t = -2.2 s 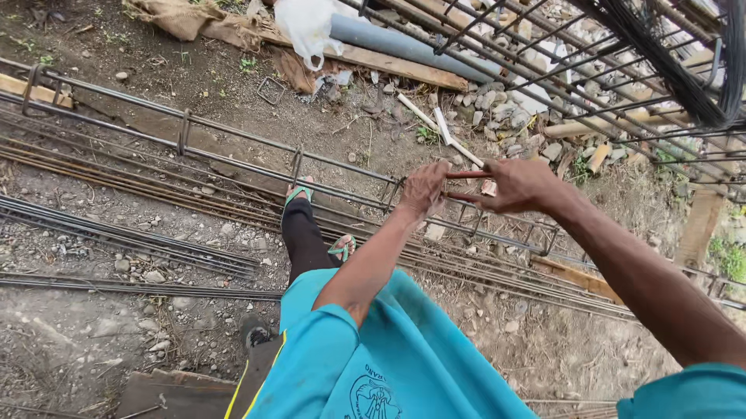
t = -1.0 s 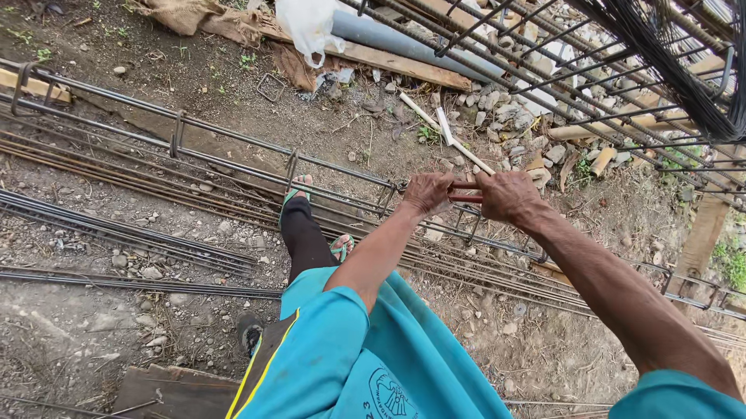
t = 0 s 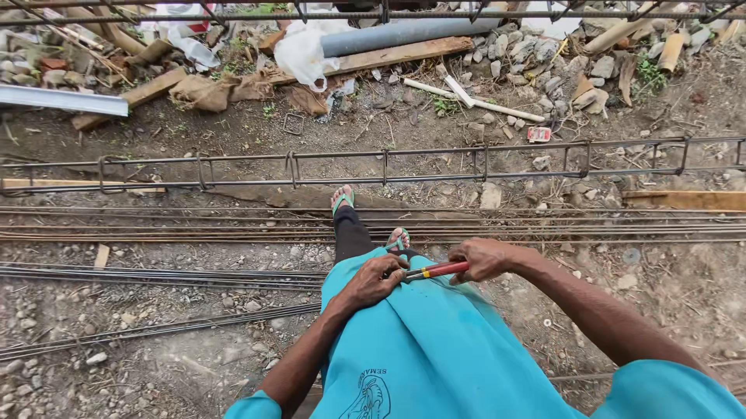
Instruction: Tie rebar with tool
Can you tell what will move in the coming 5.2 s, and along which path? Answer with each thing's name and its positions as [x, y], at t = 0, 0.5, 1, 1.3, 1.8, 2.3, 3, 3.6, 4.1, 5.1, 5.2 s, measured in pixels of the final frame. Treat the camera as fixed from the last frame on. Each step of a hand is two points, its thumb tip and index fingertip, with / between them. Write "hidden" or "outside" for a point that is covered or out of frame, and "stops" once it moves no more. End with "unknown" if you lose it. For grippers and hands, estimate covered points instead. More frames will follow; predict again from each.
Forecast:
red-handled tie-wire pliers: [432, 271] [438, 286] [429, 262] [415, 237] [353, 224] [278, 260] [310, 270] [351, 285] [354, 264] [349, 238] [347, 237]
thin tie wire: hidden hidden hidden hidden hidden hidden [259, 255] [326, 259] [323, 242] [317, 211] [315, 210]
left hand: [401, 266]/[401, 278] [406, 276]/[401, 286] [387, 281]/[385, 288] [314, 259]/[321, 266] [257, 233]/[262, 244] [252, 251]/[253, 261] [255, 250]/[248, 258] [295, 184]/[287, 186] [294, 184]/[291, 187] [298, 184]/[299, 189] [297, 184]/[300, 185]
right hand: [453, 284]/[453, 274] [467, 301]/[441, 283] [441, 292]/[448, 289] [426, 264]/[429, 249] [329, 228]/[328, 219] [271, 266]/[266, 251] [287, 278]/[273, 261] [342, 281]/[343, 291] [342, 264]/[348, 271] [333, 239]/[335, 242] [332, 240]/[334, 243]

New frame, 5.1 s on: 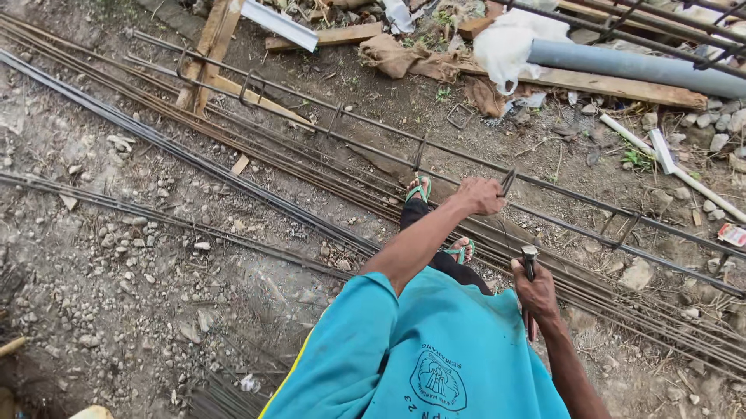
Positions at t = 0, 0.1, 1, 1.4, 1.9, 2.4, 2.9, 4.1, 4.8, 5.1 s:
red-handled tie-wire pliers: [530, 271] [529, 269] [517, 278] [524, 277] [521, 271] [525, 255] [510, 222] [500, 220] [499, 218] [493, 218]
thin tie wire: [505, 229] [503, 227] hidden hidden hidden hidden [493, 205] [493, 196] stops
left hand: [501, 196]/[495, 200] [505, 196]/[499, 197] [484, 194]/[489, 195] [504, 202]/[485, 194] [494, 203]/[488, 193] [500, 202]/[493, 194] [497, 203]/[492, 196] [505, 187]/[500, 189] [503, 202]/[510, 198] [505, 198]/[494, 192]
right hand: [512, 265]/[510, 267] [510, 264]/[508, 267] [502, 273]/[503, 274] [511, 269]/[510, 274] [510, 264]/[507, 270] [517, 253]/[510, 253] [507, 221]/[507, 213] [491, 201]/[489, 204] [492, 196]/[489, 204] [486, 199]/[487, 204]

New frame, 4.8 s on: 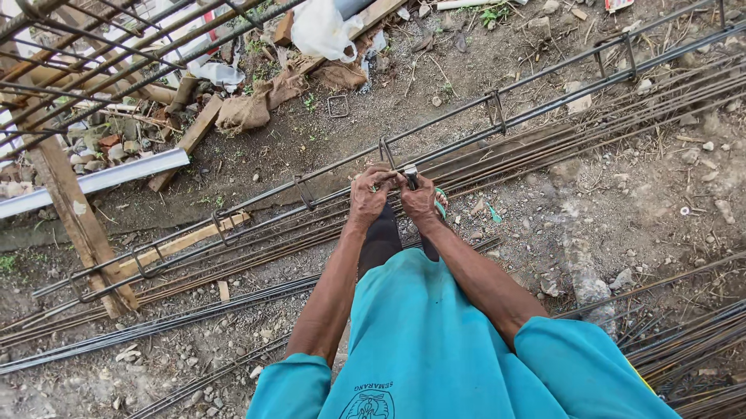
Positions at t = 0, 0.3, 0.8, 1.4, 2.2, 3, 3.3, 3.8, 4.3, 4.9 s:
red-handled tie-wire pliers: [413, 183] [411, 185] [414, 182] [418, 178] [411, 186] [400, 221] [404, 197] [424, 224] [410, 226] [415, 224]
left hand: [395, 179]/[396, 172] [396, 172]/[386, 174] [394, 168]/[391, 175] [397, 165]/[392, 173] [396, 173]/[391, 181] [402, 176]/[390, 184] [399, 175]/[392, 180] [396, 189]/[386, 172] [383, 194]/[385, 187] [421, 185]/[401, 193]
right hand: [392, 173]/[397, 179] [393, 176]/[397, 178] [397, 178]/[398, 180] [401, 176]/[401, 178] [398, 188]/[407, 187] [400, 188]/[404, 195] [390, 186]/[390, 195] [413, 227]/[413, 217] [402, 238]/[393, 210] [412, 236]/[421, 205]

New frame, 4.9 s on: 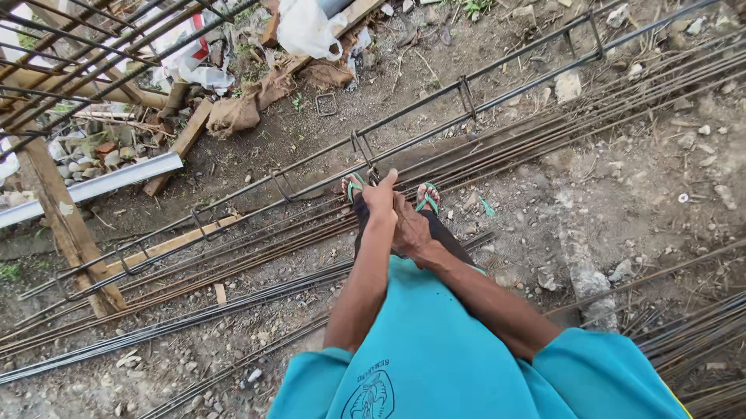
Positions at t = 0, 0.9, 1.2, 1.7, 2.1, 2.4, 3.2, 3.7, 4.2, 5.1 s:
red-handled tie-wire pliers: [393, 212] [403, 216] [404, 203] [405, 200] [425, 201] [450, 190] [402, 200] [406, 172] [410, 147] [417, 153]
left hand: [397, 172]/[380, 183] [400, 165]/[396, 181] [400, 168]/[388, 175] [377, 183]/[380, 182] [375, 186]/[380, 180] [369, 188]/[375, 183] [368, 183]/[376, 177] [364, 158]/[368, 159] [364, 135]/[355, 144] [365, 134]/[362, 141]
right hand: [389, 224]/[397, 193] [399, 235]/[403, 232] [405, 229]/[413, 234] [415, 219]/[419, 215] [434, 222]/[436, 219] [442, 203]/[438, 191] [393, 203]/[395, 201] [397, 181]/[400, 184] [405, 157]/[406, 150] [408, 166]/[411, 167]

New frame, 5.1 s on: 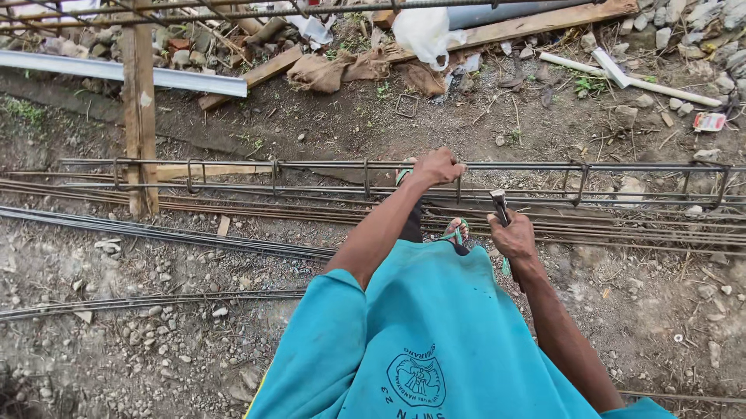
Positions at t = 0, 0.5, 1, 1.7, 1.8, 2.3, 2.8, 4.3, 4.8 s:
red-handled tie-wire pliers: [502, 212] [504, 211] [495, 193] [511, 198] [508, 191] [485, 181] [488, 198] [475, 162] [465, 154]
left hand: [459, 169]/[451, 173] [458, 154]/[449, 162] [457, 161]/[455, 159] [464, 176]/[458, 157] [464, 173]/[456, 160] [457, 159]/[463, 159] [445, 158]/[448, 164] [451, 158]/[454, 158] [456, 157]/[455, 165]
right hand: [489, 220]/[489, 221] [493, 218]/[491, 218] [487, 201]/[484, 198] [507, 211]/[504, 214] [506, 202]/[505, 203] [469, 183]/[468, 183] [483, 211]/[482, 205] [470, 174]/[470, 179] [461, 167]/[461, 169]

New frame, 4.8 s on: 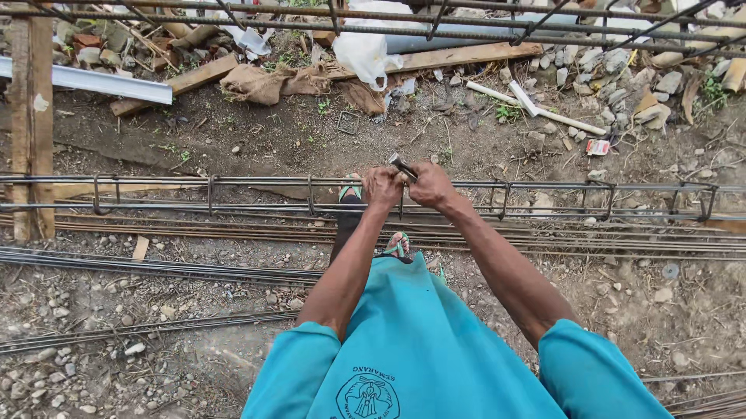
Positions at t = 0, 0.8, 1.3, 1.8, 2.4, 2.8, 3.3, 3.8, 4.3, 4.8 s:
red-handled tie-wire pliers: [407, 171] [410, 170] [407, 161] [449, 180] [473, 149] [446, 147] [447, 149] [450, 158] [445, 147] [452, 148]
left hand: [398, 173]/[397, 181] [403, 182]/[398, 181] [401, 183]/[391, 160] [409, 178]/[407, 178] [407, 186]/[404, 170] [404, 187]/[399, 182] [406, 188]/[401, 184] [430, 175]/[417, 135] [454, 169]/[446, 159] [464, 172]/[452, 170]
right hand: [403, 183]/[404, 186] [415, 191]/[408, 176] [407, 179]/[412, 183] [421, 173]/[432, 170] [490, 158]/[477, 155] [466, 151]/[441, 150] [464, 146]/[454, 149] [463, 173]/[449, 150] [471, 139]/[474, 131] [474, 137]/[470, 130]

